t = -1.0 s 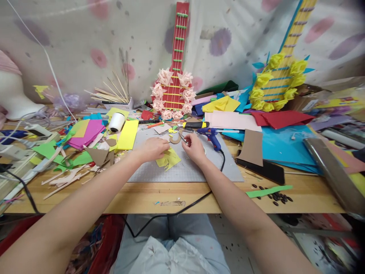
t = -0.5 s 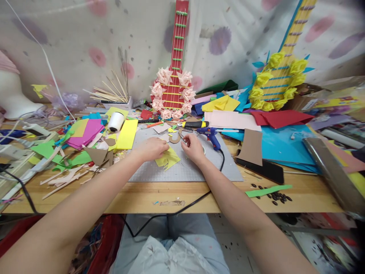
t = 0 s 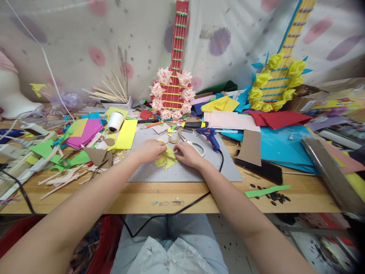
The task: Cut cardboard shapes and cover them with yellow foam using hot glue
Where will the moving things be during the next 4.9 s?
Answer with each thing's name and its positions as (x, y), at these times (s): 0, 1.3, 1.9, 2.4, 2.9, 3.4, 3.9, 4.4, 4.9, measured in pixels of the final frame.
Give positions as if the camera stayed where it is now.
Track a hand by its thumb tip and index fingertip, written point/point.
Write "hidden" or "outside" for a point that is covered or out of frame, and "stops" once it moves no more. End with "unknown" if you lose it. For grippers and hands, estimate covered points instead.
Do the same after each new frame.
yellow foam sheet with cardboard shape attached: (167, 158) (165, 155) (165, 151) (162, 144) (160, 144) (159, 145) (158, 143) (163, 137) (164, 135)
left hand: (160, 154)/(162, 153) (159, 147)/(155, 142) (162, 138)/(159, 137) (165, 136)/(162, 131) (165, 136)/(160, 131) (165, 141)/(160, 136) (164, 146)/(159, 140) (160, 146)/(155, 142) (160, 146)/(157, 142)
right hand: (176, 156)/(174, 152) (180, 150)/(177, 148) (163, 139)/(165, 133) (165, 131)/(170, 129) (165, 130)/(172, 128) (164, 134)/(170, 130) (163, 133)/(168, 130) (171, 129)/(176, 127) (172, 128)/(178, 127)

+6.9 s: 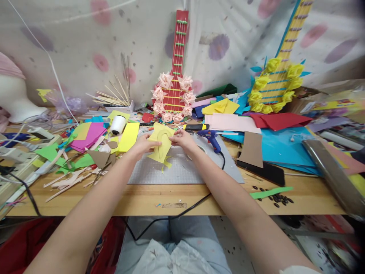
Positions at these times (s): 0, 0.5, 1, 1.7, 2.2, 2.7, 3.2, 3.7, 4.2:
yellow foam sheet with cardboard shape attached: (161, 143) (161, 143) (160, 145) (160, 151) (156, 144) (153, 146) (156, 147) (160, 150) (161, 151)
white-handled scissors: hidden (196, 147) (196, 147) (196, 147) (196, 147) (189, 145) (191, 147) (182, 145) (176, 145)
left hand: (164, 145)/(160, 138) (164, 151)/(162, 143) (165, 146)/(160, 140) (164, 144)/(160, 143) (155, 138)/(151, 136) (147, 140)/(143, 137) (152, 142)/(148, 140) (155, 145)/(152, 142) (156, 145)/(153, 141)
right hand: (168, 138)/(175, 134) (168, 137)/(174, 133) (164, 138)/(171, 134) (165, 138)/(170, 135) (172, 135)/(175, 134) (193, 150)/(195, 145) (196, 150)/(200, 150) (178, 152)/(179, 149) (172, 152)/(180, 155)

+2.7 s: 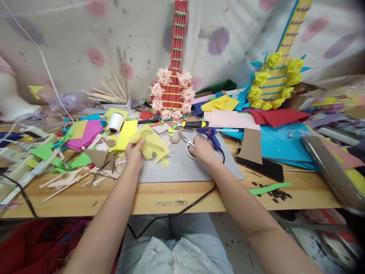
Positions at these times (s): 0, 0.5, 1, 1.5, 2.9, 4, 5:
yellow foam sheet with cardboard shape attached: (152, 144) (155, 146) (159, 148) (160, 149) (162, 149) (162, 150) (162, 154)
white-handled scissors: (189, 143) (191, 145) (182, 143) (176, 143) (177, 145) stops
left hand: (145, 138)/(141, 135) (150, 141)/(146, 138) (154, 143)/(150, 140) (154, 144)/(151, 139) (156, 144)/(153, 141) (157, 145)/(154, 142) (158, 146)/(155, 143)
right hand: (192, 148)/(194, 143) (195, 148)/(199, 148) (177, 150)/(179, 147) (172, 150)/(179, 153) (175, 152)/(183, 152) (177, 152)/(186, 152) (177, 152)/(188, 151)

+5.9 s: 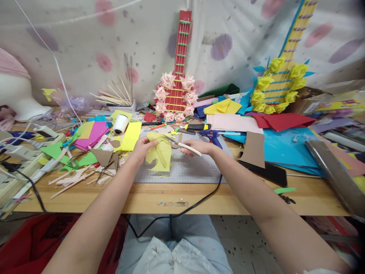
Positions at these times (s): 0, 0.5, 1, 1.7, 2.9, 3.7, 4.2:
yellow foam sheet with cardboard shape attached: (159, 152) (159, 153) (156, 152) (153, 151) (153, 152) (159, 129) (156, 133)
left hand: (160, 142)/(158, 139) (161, 142)/(159, 140) (161, 141)/(159, 139) (162, 142)/(161, 136) (162, 145)/(161, 136) (163, 136)/(167, 138) (170, 140)/(163, 142)
right hand: (178, 152)/(186, 153) (180, 152)/(188, 153) (182, 154)/(191, 153) (183, 154)/(191, 154) (182, 156)/(189, 154) (173, 146)/(180, 150) (175, 149)/(181, 154)

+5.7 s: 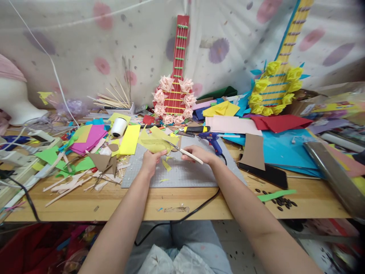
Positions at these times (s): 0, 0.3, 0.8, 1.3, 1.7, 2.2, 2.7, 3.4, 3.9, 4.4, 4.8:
yellow foam sheet with cardboard shape attached: (157, 141) (158, 142) (160, 142) (164, 143) (165, 144) (166, 144) (167, 147) stops
left hand: (167, 151)/(161, 152) (169, 152)/(163, 153) (169, 154)/(165, 153) (174, 156)/(170, 154) (174, 157)/(169, 155) (174, 158)/(169, 157) (176, 161)/(174, 156) stops

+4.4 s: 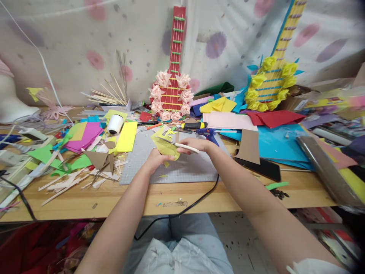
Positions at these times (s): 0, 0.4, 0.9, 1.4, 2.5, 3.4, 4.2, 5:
white-handled scissors: (177, 145) (176, 145) (177, 144) (177, 145) (175, 138) (176, 133) (187, 132) (191, 132)
left hand: (175, 158)/(174, 152) (175, 158)/(174, 152) (175, 158)/(174, 153) (176, 158)/(174, 152) (176, 152)/(172, 149) (154, 161)/(159, 155) (167, 144)/(165, 145) (170, 149)/(164, 145)
right hand: (175, 152)/(185, 153) (174, 152)/(184, 153) (174, 151)/(184, 153) (175, 152)/(184, 153) (173, 146)/(183, 146) (165, 142)/(171, 138) (174, 134)/(181, 134) (177, 134)/(184, 134)

